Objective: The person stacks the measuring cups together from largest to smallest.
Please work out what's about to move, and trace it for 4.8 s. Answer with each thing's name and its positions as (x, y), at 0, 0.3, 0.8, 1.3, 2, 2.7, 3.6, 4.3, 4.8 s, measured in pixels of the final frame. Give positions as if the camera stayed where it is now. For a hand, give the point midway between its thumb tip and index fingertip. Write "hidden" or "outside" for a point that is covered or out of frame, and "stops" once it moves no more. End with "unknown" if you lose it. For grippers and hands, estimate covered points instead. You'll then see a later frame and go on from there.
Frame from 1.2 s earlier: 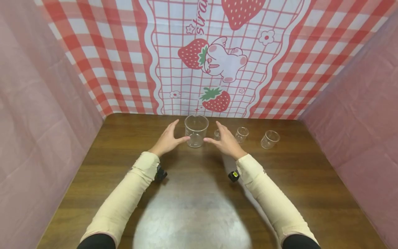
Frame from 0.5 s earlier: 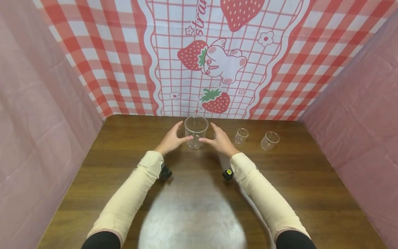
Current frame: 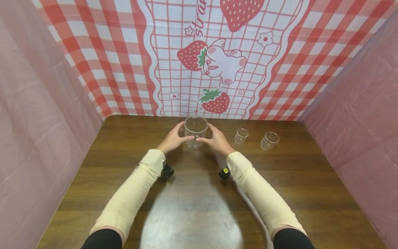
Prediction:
large clear glass beaker: (196, 133) (196, 133) (196, 132) (196, 133) (196, 133) (198, 135) (199, 144) (200, 153) (200, 158)
left hand: (193, 128) (195, 128) (195, 127) (195, 126) (196, 126) (198, 130) (197, 141) (199, 151) (200, 156)
right hand: (204, 130) (203, 130) (204, 130) (203, 130) (205, 129) (207, 134) (207, 143) (208, 152) (209, 157)

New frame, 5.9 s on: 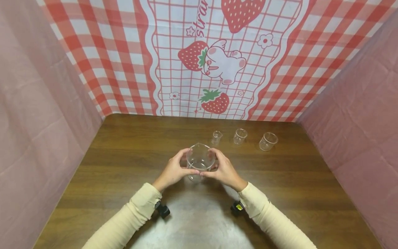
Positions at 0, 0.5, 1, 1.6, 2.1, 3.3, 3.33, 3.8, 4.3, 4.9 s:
right hand: (208, 161) (208, 162) (208, 162) (208, 162) (208, 162) (211, 159) (211, 159) (215, 151) (222, 143) (229, 136)

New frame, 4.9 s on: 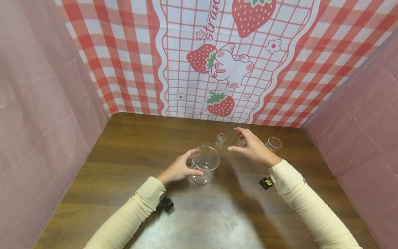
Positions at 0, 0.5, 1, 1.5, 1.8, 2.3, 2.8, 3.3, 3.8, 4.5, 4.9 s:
right hand: (235, 139) (241, 133) (246, 131) (252, 130) (257, 131) (262, 133) (268, 134) (274, 139) (276, 142) stops

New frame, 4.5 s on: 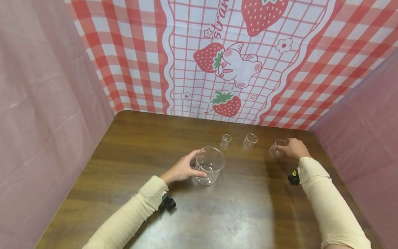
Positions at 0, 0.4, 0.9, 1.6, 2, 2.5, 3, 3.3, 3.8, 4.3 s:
medium clear glass beaker: (279, 149) (279, 149) (280, 149) (280, 148) (281, 146) (276, 142) (271, 139) (269, 138) (265, 137) (259, 137)
right hand: (283, 145) (283, 146) (284, 146) (284, 143) (285, 139) (280, 137) (274, 135) (273, 135) (268, 132) (264, 133)

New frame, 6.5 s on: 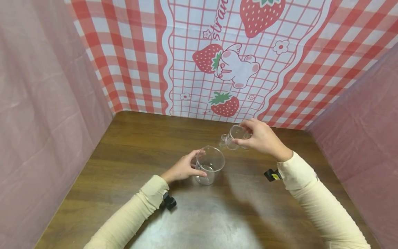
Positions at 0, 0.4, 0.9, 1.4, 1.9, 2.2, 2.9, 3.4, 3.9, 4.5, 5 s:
medium clear glass beaker: (236, 138) (232, 140) (227, 142) (222, 145) (217, 149) (216, 152) (213, 157) (211, 160) (209, 162) (208, 165) (208, 168)
right hand: (239, 135) (235, 137) (229, 140) (223, 143) (219, 147) (218, 150) (215, 155) (213, 157) (212, 159) (210, 160) (207, 161)

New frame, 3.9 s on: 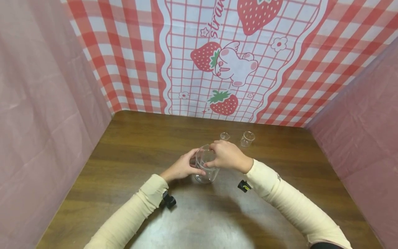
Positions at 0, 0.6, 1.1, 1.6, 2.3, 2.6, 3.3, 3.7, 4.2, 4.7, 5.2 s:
medium clear glass beaker: (208, 161) (208, 164) (207, 167) stops
right hand: (211, 158) (209, 159) (206, 159) (205, 161) (206, 162) (205, 160) (208, 153) (211, 152) (213, 150) (216, 146) (218, 145)

